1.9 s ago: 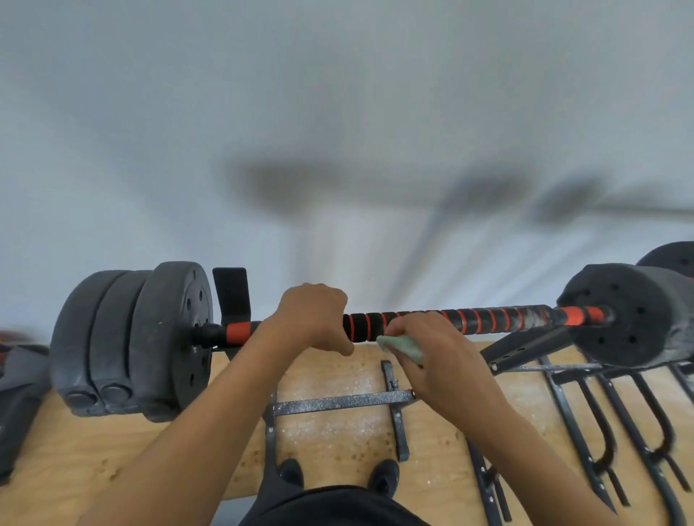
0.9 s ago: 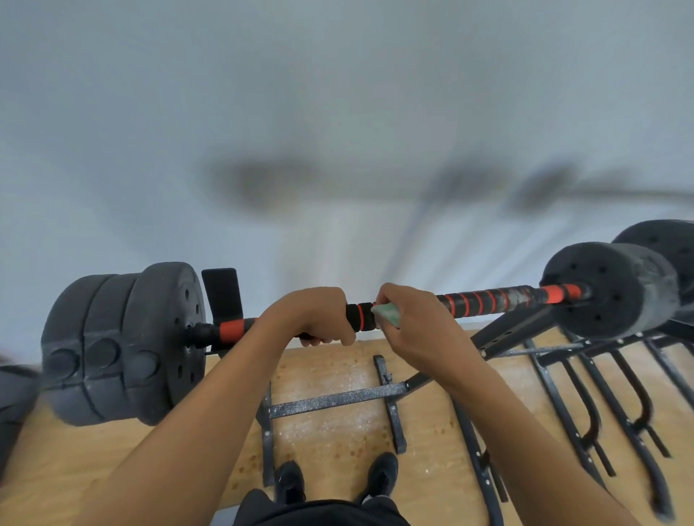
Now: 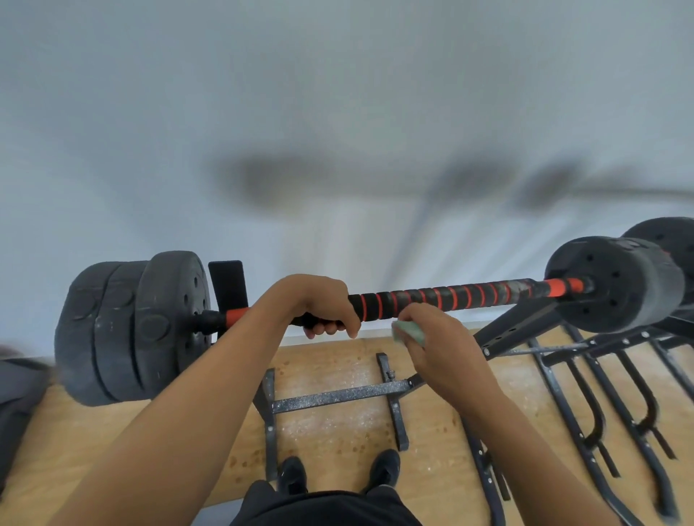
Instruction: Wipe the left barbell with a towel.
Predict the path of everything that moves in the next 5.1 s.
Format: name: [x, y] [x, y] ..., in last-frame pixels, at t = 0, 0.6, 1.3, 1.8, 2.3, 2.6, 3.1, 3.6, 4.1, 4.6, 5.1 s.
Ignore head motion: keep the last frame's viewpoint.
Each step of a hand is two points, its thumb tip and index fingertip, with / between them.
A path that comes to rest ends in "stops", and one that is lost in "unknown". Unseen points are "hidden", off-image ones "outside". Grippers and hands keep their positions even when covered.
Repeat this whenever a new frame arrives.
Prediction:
light green towel: [408, 331] [381, 287] [371, 284] [372, 286] [364, 300] [395, 351] [382, 272] [412, 310] [397, 302] [394, 280] [391, 310]
left hand: [350, 333]/[342, 328] [336, 319]/[338, 316] [336, 315]/[336, 311] [343, 312]/[342, 308] [355, 335]/[343, 327] [351, 329]/[342, 323] [349, 327]/[341, 320] [348, 326]/[343, 318] [349, 324]/[343, 314] [348, 322]/[346, 306] [343, 324]/[345, 313]
right hand: [400, 329]/[399, 332] [383, 288]/[383, 290] [375, 287]/[375, 290] [380, 290]/[376, 287] [390, 319]/[363, 294] [408, 367]/[388, 344] [387, 271]/[378, 272] [396, 308]/[399, 306] [388, 298]/[396, 302] [389, 274]/[394, 278] [405, 310]/[379, 292]

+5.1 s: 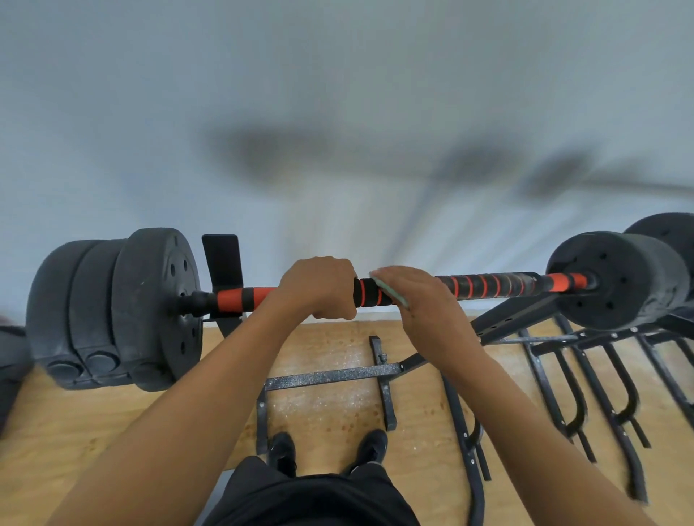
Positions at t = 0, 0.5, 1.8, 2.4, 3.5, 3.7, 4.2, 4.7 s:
light green towel: [390, 293] [412, 298] [403, 282] [404, 281] [418, 292] [410, 272] [425, 298] [411, 277]
left hand: [340, 305]/[342, 293] [346, 294]/[349, 287] [356, 300]/[354, 288] [363, 314]/[350, 300] [370, 308]/[362, 302] [363, 294]/[362, 290] [366, 292]/[366, 288] [380, 305]/[364, 285]
right hand: [404, 293]/[379, 273] [397, 293]/[402, 289] [399, 278]/[409, 284] [394, 282]/[403, 289] [404, 285]/[416, 290] [407, 271]/[415, 276] [415, 295]/[422, 295] [414, 281]/[414, 278]

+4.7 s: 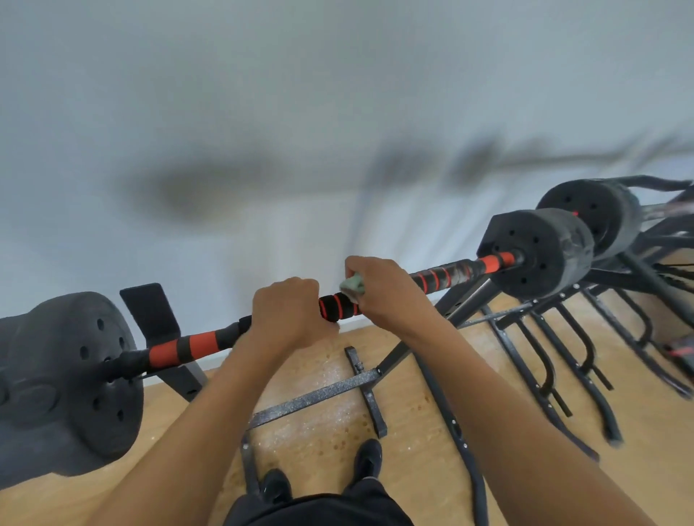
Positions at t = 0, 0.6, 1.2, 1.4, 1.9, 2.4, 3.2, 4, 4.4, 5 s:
light green towel: [352, 286] [344, 278] [342, 279] [351, 283] [345, 276] [340, 273] [335, 300] [363, 289] [357, 278] [346, 276]
left hand: [331, 320]/[311, 304] [314, 313]/[317, 307] [313, 311]/[317, 308] [327, 322]/[320, 311] [321, 304]/[324, 298] [320, 306]/[318, 306] [313, 308]/[306, 310] [328, 308]/[321, 311] [338, 315]/[323, 297] [319, 308]/[319, 311]
right hand: [356, 290]/[355, 287] [360, 286]/[351, 280] [357, 283]/[347, 282] [361, 288]/[355, 288] [354, 279]/[353, 283] [351, 278]/[351, 283] [348, 293]/[336, 307] [355, 289]/[366, 288] [352, 279]/[366, 282] [353, 280]/[358, 281]

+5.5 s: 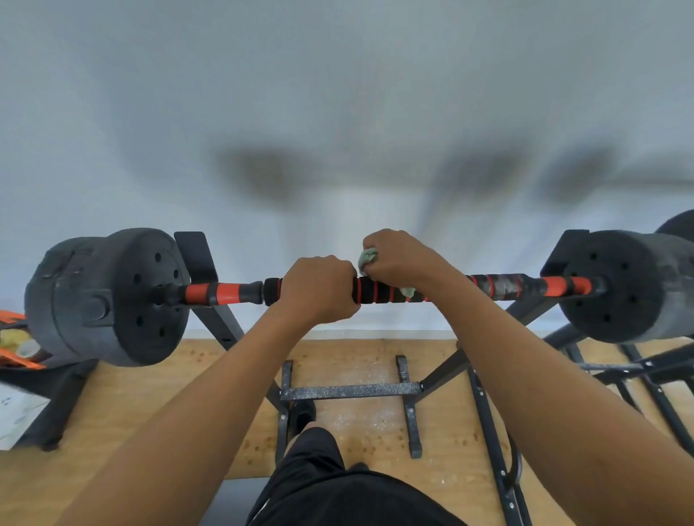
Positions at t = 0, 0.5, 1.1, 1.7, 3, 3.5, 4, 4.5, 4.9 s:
light green towel: [369, 258] [369, 265] [390, 275] [402, 302] [386, 263] [386, 267] [397, 277] [392, 265] [404, 274]
left hand: [348, 291]/[338, 294] [330, 297]/[332, 297] [350, 289]/[344, 288] [355, 305]/[348, 301] [351, 292]/[347, 291] [354, 293]/[348, 293] [368, 305]/[357, 294] [354, 289]/[352, 288] [371, 289]/[362, 291]
right hand: [378, 262]/[380, 264] [377, 266]/[379, 270] [396, 277]/[401, 280] [395, 302]/[402, 293] [398, 266]/[396, 260] [403, 276]/[399, 267] [406, 279]/[407, 278] [402, 270]/[406, 271] [408, 277]/[411, 277]

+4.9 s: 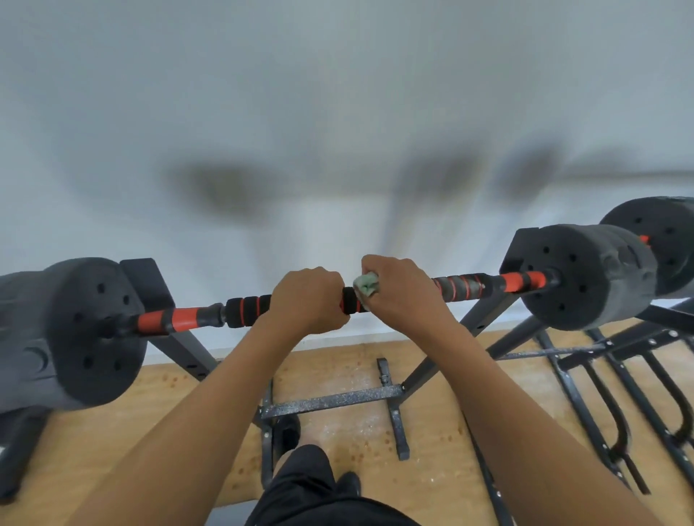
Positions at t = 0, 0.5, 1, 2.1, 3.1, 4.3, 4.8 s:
light green towel: [365, 284] [358, 283] [355, 269] [373, 285] [381, 288] [376, 278] [364, 272]
left hand: [336, 302]/[327, 305] [340, 311]/[330, 299] [317, 311]/[322, 313] [353, 321]/[335, 297] [357, 322]/[342, 312] [349, 302]/[339, 295] [336, 301]/[339, 307]
right hand: [370, 287]/[372, 287] [373, 291]/[369, 288] [364, 268]/[367, 271] [382, 291]/[377, 281] [390, 293]/[387, 282] [388, 284]/[384, 279] [381, 273]/[376, 274]

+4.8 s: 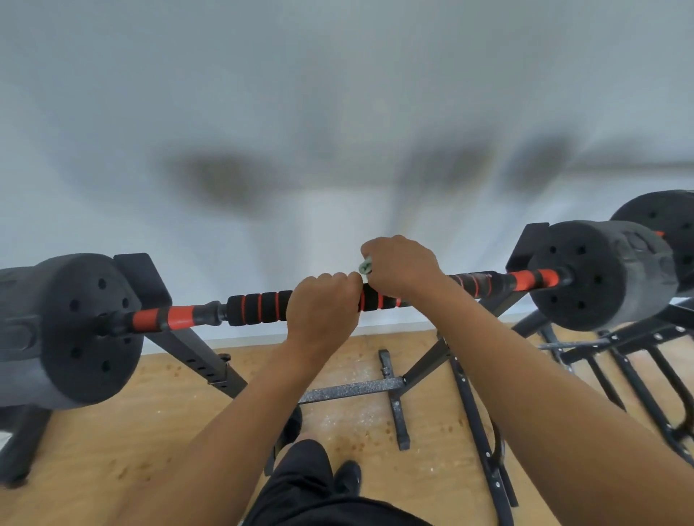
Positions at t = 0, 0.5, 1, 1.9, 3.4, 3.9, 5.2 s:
light green towel: [365, 269] [396, 269] [409, 301] [400, 270] [448, 258] [404, 298] [402, 278]
left hand: [336, 297]/[339, 304] [338, 305]/[339, 304] [349, 303]/[345, 292] [346, 300]/[344, 293] [362, 302]/[355, 295] [361, 294]/[355, 296] [369, 311]/[360, 310]
right hand: [383, 270]/[378, 271] [404, 272]/[404, 271] [401, 296]/[411, 298] [406, 274]/[405, 270] [438, 245]/[431, 252] [418, 308]/[395, 287] [401, 280]/[405, 283]

